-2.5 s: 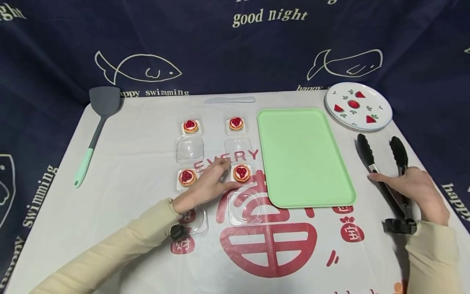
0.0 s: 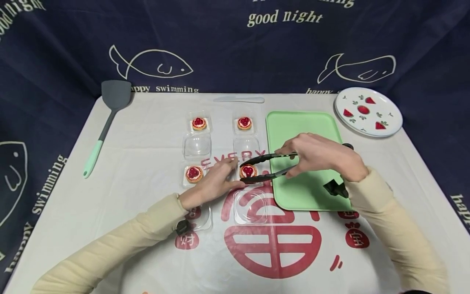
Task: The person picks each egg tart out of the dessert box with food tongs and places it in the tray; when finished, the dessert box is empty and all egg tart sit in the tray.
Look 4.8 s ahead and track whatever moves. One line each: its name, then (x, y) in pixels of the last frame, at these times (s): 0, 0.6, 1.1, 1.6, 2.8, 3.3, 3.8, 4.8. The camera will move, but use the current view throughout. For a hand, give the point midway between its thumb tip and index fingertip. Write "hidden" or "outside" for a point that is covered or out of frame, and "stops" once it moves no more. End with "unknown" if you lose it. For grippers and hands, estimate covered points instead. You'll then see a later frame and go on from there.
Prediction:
black and steel food tongs: (285, 163) (319, 141) (326, 137) (324, 139) (303, 145) (258, 158) (228, 159) (218, 157)
egg tart with red topping: (248, 171) (280, 134) (293, 131) (289, 134) stops
left hand: (246, 171) (248, 172) (248, 173) (249, 176) (188, 168) (188, 172) stops
right hand: (286, 166) (323, 146) (332, 140) (326, 140) (305, 146) (265, 159) (234, 161) (222, 164)

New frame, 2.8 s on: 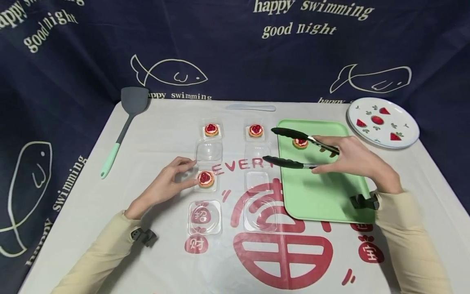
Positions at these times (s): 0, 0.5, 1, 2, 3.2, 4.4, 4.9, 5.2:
black and steel food tongs: (316, 153) (271, 164) (243, 164) (233, 162) (350, 148) (360, 151) (353, 145) (334, 141)
egg tart with red topping: (206, 179) (206, 179) (206, 179) (204, 178) (314, 139) (329, 145) stops
left hand: (201, 172) (200, 176) (201, 176) (200, 176) (201, 177) (201, 162) (246, 123) (253, 125)
right hand: (318, 154) (277, 166) (247, 167) (234, 170) (356, 152) (368, 153) (362, 148) (342, 142)

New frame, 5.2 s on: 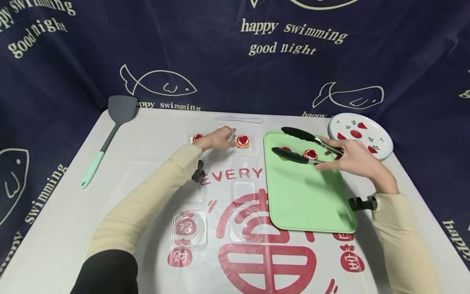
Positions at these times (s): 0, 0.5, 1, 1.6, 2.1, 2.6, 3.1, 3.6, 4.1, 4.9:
black and steel food tongs: (316, 151) (277, 134) (273, 130) (274, 134) (300, 152) (324, 178) (326, 180) (327, 183) (325, 181) (254, 144)
egg tart with red topping: (242, 141) (242, 141) (242, 141) (243, 139) (267, 151) (290, 177) (292, 179) stops
left hand: (240, 135) (238, 146) (242, 141) stops
right hand: (322, 152) (281, 135) (276, 133) (276, 136) (305, 153) (330, 180) (331, 184) (332, 185) (328, 184) (258, 146)

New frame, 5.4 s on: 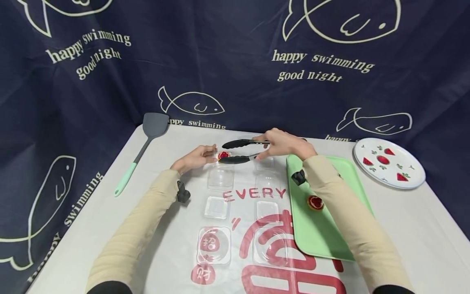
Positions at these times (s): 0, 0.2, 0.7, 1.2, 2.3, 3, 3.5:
black and steel food tongs: (255, 149) (253, 147) (248, 145) (250, 148) (359, 199) (384, 214) (411, 215)
egg tart with red topping: (223, 156) (223, 156) (224, 154) (224, 152) (324, 188) (347, 201) (345, 204)
right hand: (259, 151) (256, 149) (252, 148) (253, 150) (368, 201) (394, 219) (418, 215)

